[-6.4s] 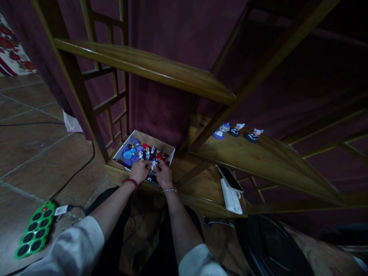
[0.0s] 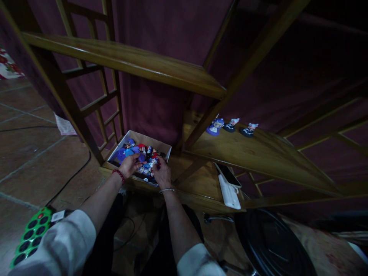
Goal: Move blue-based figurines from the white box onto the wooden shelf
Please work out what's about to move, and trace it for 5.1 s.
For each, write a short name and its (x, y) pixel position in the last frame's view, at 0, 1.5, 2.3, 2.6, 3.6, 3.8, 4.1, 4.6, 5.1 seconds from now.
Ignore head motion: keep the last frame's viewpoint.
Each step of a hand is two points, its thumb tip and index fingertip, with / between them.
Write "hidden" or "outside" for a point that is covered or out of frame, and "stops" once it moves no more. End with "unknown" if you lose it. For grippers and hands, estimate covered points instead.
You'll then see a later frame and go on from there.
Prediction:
round blue-purple figurine base: (141, 158) (147, 164) (150, 164) stops
left hand: (140, 155)/(142, 155) (146, 162)/(150, 159) (149, 166)/(152, 159) (149, 165)/(150, 161) (150, 163)/(150, 162) stops

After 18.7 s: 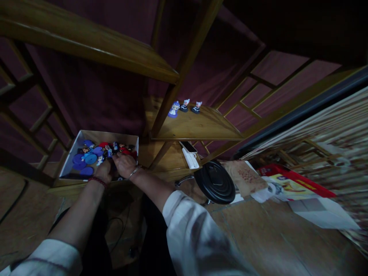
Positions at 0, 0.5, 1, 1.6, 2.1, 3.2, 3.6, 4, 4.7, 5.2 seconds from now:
round blue-purple figurine base: hidden hidden (115, 162) (118, 159) (119, 158) (120, 158) (120, 158) (120, 157) (119, 161) (116, 162)
right hand: (117, 165)/(114, 161) (121, 162)/(118, 156) (120, 160)/(118, 154) (123, 157)/(122, 151) (124, 156)/(123, 151) (123, 157)/(121, 152) (124, 156)/(122, 151) (124, 157)/(122, 152) (123, 159)/(121, 156) (119, 162)/(116, 159)

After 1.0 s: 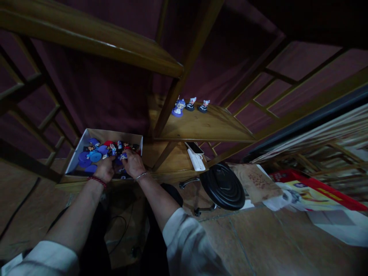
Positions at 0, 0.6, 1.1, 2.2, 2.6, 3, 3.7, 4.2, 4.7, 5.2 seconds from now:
right hand: (123, 159)/(121, 153) (126, 156)/(126, 150) (127, 155)/(126, 150) (127, 156)/(125, 151) (127, 155)/(125, 150) (127, 156)/(126, 151) (126, 158)/(124, 155) (122, 161)/(119, 158) (119, 163)/(116, 159) (123, 156)/(117, 148)

